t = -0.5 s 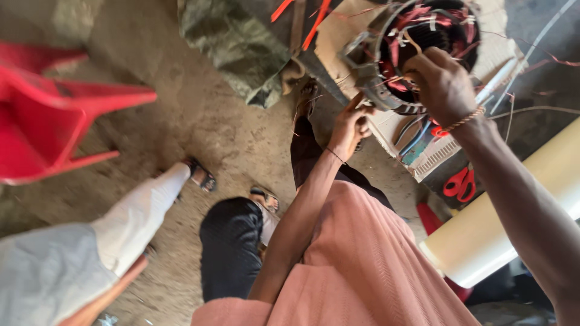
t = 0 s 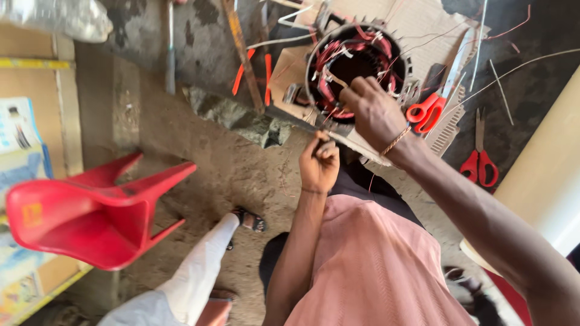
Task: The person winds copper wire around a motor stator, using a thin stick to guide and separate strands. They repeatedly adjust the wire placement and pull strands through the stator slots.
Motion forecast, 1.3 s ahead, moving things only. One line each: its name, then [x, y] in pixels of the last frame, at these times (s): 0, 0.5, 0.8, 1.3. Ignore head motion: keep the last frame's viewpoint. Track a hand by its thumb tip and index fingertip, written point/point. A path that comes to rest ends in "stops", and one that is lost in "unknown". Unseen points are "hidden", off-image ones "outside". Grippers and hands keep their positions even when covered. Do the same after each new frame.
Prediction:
thin cream stick: [339, 81] [335, 91] [336, 89] [334, 102]
copper wire strand: [325, 123] [321, 134] [324, 138] [326, 148]
left hand: [315, 131]/[318, 128] [315, 141]/[318, 140] [314, 142]/[317, 143] [314, 150]/[316, 151]
right hand: [351, 105]/[344, 99] [350, 119]/[342, 101] [350, 114]/[345, 94] [345, 117]/[348, 104]

